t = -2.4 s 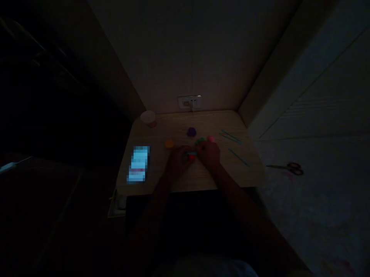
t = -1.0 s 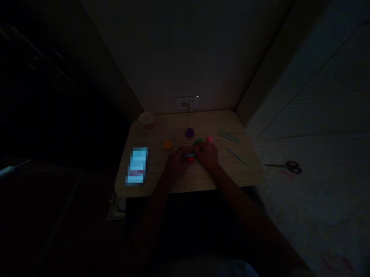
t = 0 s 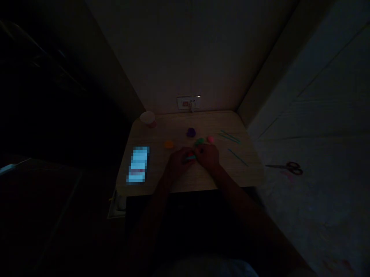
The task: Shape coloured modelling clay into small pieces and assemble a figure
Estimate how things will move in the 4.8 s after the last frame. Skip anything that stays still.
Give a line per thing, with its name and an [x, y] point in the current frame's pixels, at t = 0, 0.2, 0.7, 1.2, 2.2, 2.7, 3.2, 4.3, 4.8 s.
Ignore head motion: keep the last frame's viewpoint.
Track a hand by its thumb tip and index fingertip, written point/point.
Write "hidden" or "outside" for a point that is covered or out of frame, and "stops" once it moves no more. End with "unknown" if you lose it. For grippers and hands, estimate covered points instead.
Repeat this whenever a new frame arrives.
teal plastic clay knife: [195, 157] [195, 158] [195, 155] [194, 159] [198, 149] [195, 151] [196, 153] [195, 155] [194, 157]

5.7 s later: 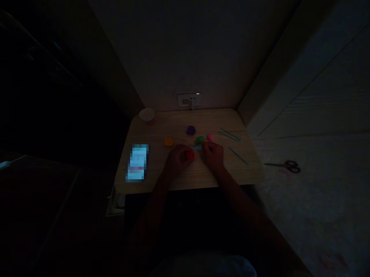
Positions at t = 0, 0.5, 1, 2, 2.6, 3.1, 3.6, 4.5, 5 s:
teal plastic clay knife: [202, 148] [196, 152] [191, 154] [191, 156] [197, 148] stops
left hand: [192, 158]/[192, 152] [190, 160]/[188, 153] [191, 159]/[189, 155] [192, 159]/[188, 155] [190, 159]/[189, 150] [190, 160]/[192, 153] [188, 157]/[188, 152] [181, 163]/[180, 153] [188, 172]/[184, 154]
right hand: [203, 140]/[201, 153] [197, 145]/[197, 152] [190, 148]/[194, 154] [191, 150]/[194, 156] [202, 142]/[201, 147] [204, 142]/[203, 147] [198, 149]/[199, 149] [188, 159]/[185, 154] [194, 172]/[187, 152]

